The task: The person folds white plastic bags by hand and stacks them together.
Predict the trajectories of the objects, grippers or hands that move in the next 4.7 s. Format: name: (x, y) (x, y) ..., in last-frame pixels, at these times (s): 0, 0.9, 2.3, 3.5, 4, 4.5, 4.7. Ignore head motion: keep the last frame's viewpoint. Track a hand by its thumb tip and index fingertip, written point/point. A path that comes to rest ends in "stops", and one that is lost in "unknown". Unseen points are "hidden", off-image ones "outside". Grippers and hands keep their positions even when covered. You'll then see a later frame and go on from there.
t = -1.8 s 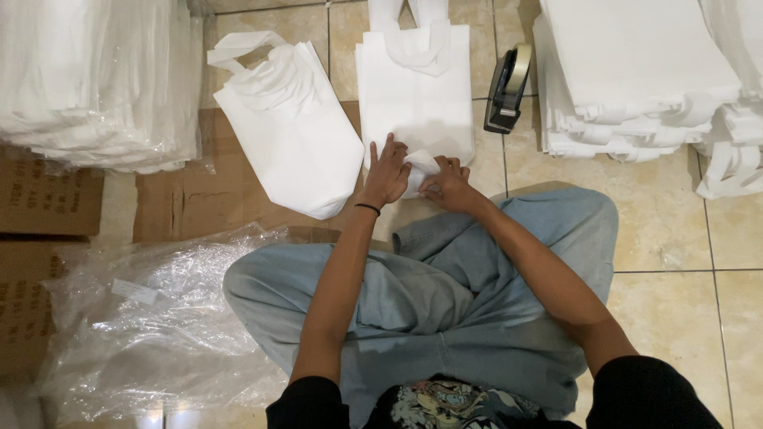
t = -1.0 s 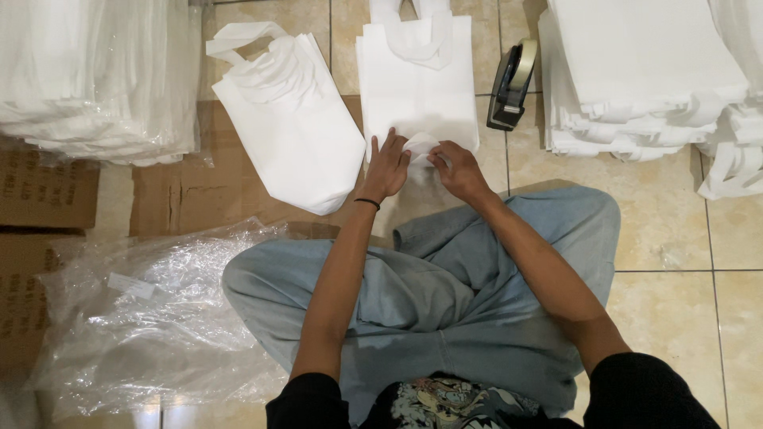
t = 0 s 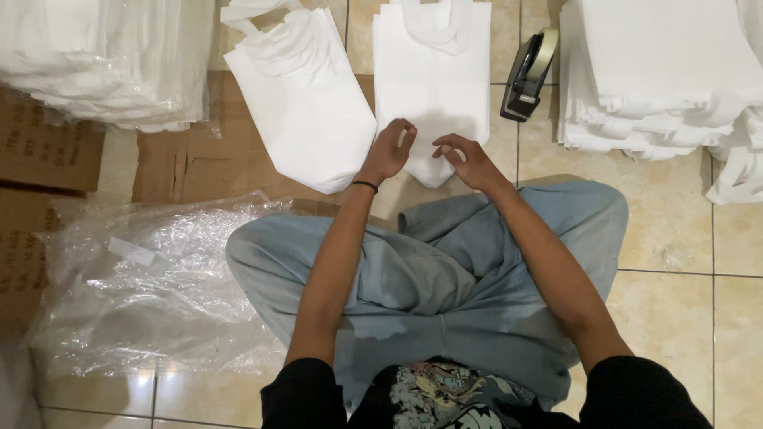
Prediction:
stack of white bags with folded handles: (303, 101) (307, 113) (299, 120) (303, 116) stops
left hand: (415, 129)/(416, 131) (334, 167)/(334, 163) (312, 145)/(323, 156) (308, 154)/(313, 142) (315, 147)/(318, 143) stops
right hand: (444, 148)/(433, 146) (340, 169)/(342, 169) (326, 150)/(329, 155) (341, 180)/(333, 177) (330, 147)/(328, 145) (334, 183)/(329, 178) (336, 184)/(334, 181)

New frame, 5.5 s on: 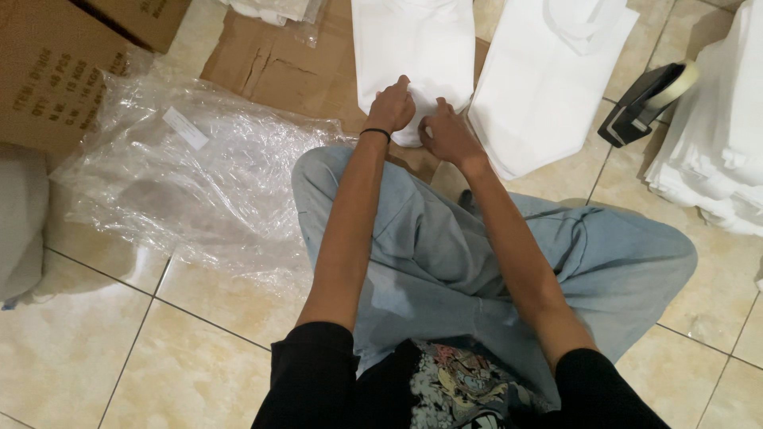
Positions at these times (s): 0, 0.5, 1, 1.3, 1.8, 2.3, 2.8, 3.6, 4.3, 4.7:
stack of white bags with folded handles: (414, 57) (415, 57) (415, 59) (413, 56) (414, 57) (415, 57) (417, 56) (416, 37) stops
small bunch of white bags: hidden hidden hidden hidden hidden hidden (417, 53) (424, 54) (505, 115) (551, 90)
left hand: (406, 95)/(407, 90) (421, 106)/(411, 100) (405, 101)/(408, 97) (410, 101)/(410, 98) (405, 104)/(407, 96) (410, 109)/(411, 99) (404, 130)/(414, 113) (369, 74)/(364, 77) (466, 85)/(459, 77) (499, 66)/(478, 49)
right hand: (417, 133)/(422, 132) (432, 101)/(429, 103) (417, 139)/(416, 141) (424, 105)/(422, 104) (419, 140)/(419, 130) (425, 113)/(423, 115) (428, 124)/(419, 112) (437, 113)/(463, 117) (500, 199)/(501, 190) (538, 183)/(549, 180)

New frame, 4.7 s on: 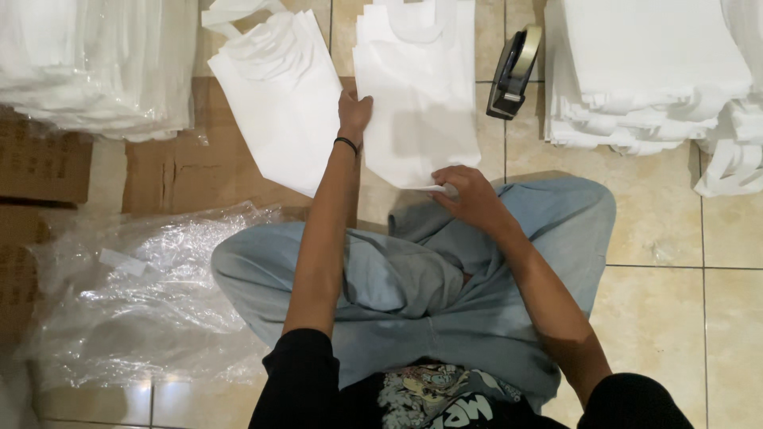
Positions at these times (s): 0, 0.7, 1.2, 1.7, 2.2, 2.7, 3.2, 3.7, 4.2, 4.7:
stack of white bags: (444, 42) (444, 42) (429, 80) (420, 81) (419, 86) (413, 88) (425, 78) stops
left hand: (372, 97)/(351, 88) (373, 79)/(356, 64) (369, 150)/(381, 90) (372, 140)/(383, 92) (375, 148)/(385, 92) (316, 142)/(301, 93) (261, 190)/(237, 133) (258, 180)/(249, 128) (252, 183)/(240, 125) (259, 183)/(238, 128)
right hand: (431, 195)/(438, 190) (446, 176)/(446, 154) (465, 161)/(463, 105) (468, 154)/(460, 102) (468, 154)/(460, 104) (463, 136)/(457, 108) (344, 158)/(322, 98) (334, 169)/(315, 105) (341, 166)/(321, 118) (329, 172)/(324, 107)

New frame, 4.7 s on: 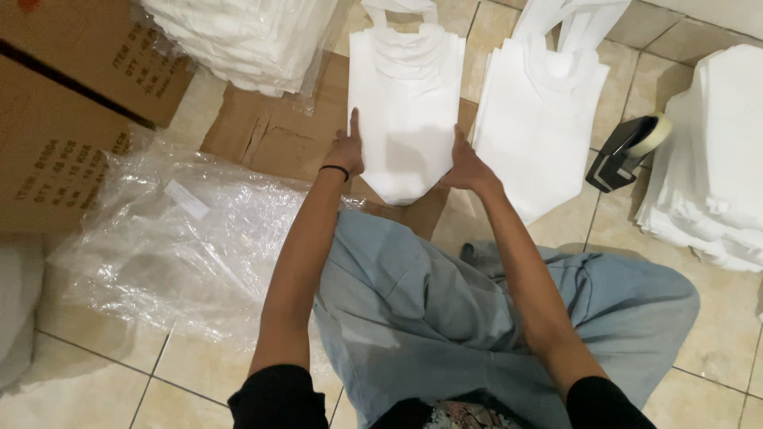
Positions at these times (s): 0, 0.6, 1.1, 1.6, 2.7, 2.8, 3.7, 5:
left hand: (349, 169)/(352, 111) (356, 39)/(343, 24) (357, 35)/(356, 19) (358, 43)/(364, 19) (360, 36)/(366, 19) (359, 37)/(369, 24) (363, 54)/(369, 33) (366, 53)/(370, 33)
right hand: (439, 184)/(454, 122) (462, 40)/(476, 27) (458, 40)/(461, 26) (451, 28)/(455, 16) (462, 41)/(455, 20) (462, 41)/(451, 25) (404, 78)/(405, 67) (338, 143)/(334, 131)

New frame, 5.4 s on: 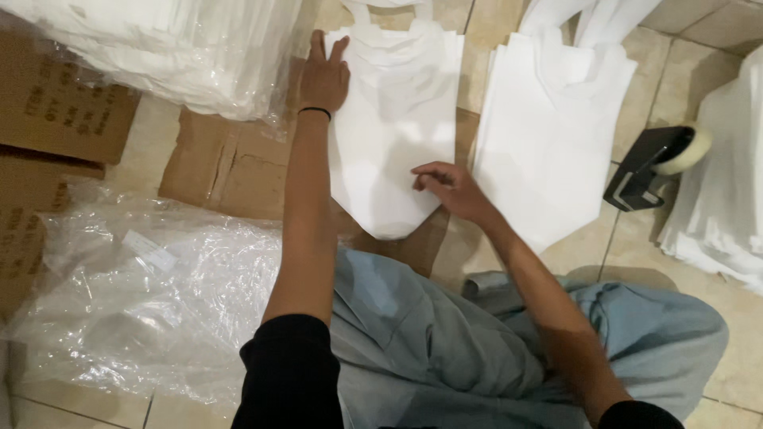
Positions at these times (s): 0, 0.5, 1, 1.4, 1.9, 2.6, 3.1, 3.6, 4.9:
stack of white bags: (548, 137) (548, 137) (545, 141) (556, 157) (557, 154) (552, 152) (537, 151) (532, 151) (547, 155)
left hand: (341, 63)/(345, 39) (503, 143)/(500, 111) (488, 169)/(472, 132) (483, 196)/(479, 138) (471, 201)/(515, 153) (483, 160)/(479, 109) (503, 67)/(515, 40) (500, 59)/(501, 38) (580, 118)/(572, 103)
right hand: (423, 177)/(412, 173) (602, 179)/(608, 161) (586, 191)/(614, 165) (587, 230)/(628, 177) (580, 243)/(612, 181) (579, 248)/(623, 180) (521, 225)/(553, 166) (518, 229)/(551, 167) (559, 167)/(574, 148)

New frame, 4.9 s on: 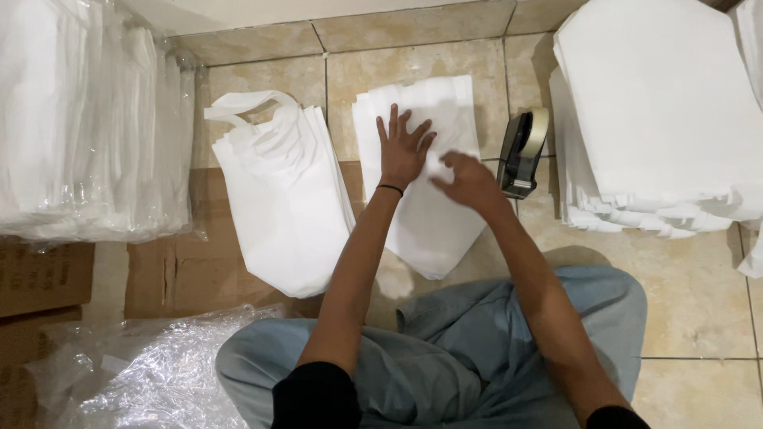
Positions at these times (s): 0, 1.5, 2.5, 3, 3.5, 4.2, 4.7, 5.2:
left hand: (435, 134)/(429, 123) (388, 89)/(385, 93) (397, 65)/(390, 97) (396, 86)/(374, 71) (396, 105)/(378, 82) (395, 119)/(373, 88) (396, 120)/(379, 113) (394, 118)/(375, 113)
right hand: (431, 181)/(441, 160) (413, 51)/(424, 46) (431, 70)/(433, 94) (434, 73)/(435, 89) (429, 72)/(435, 90) (388, 120)/(393, 103) (392, 123)/(397, 105) (387, 122)/(389, 107)

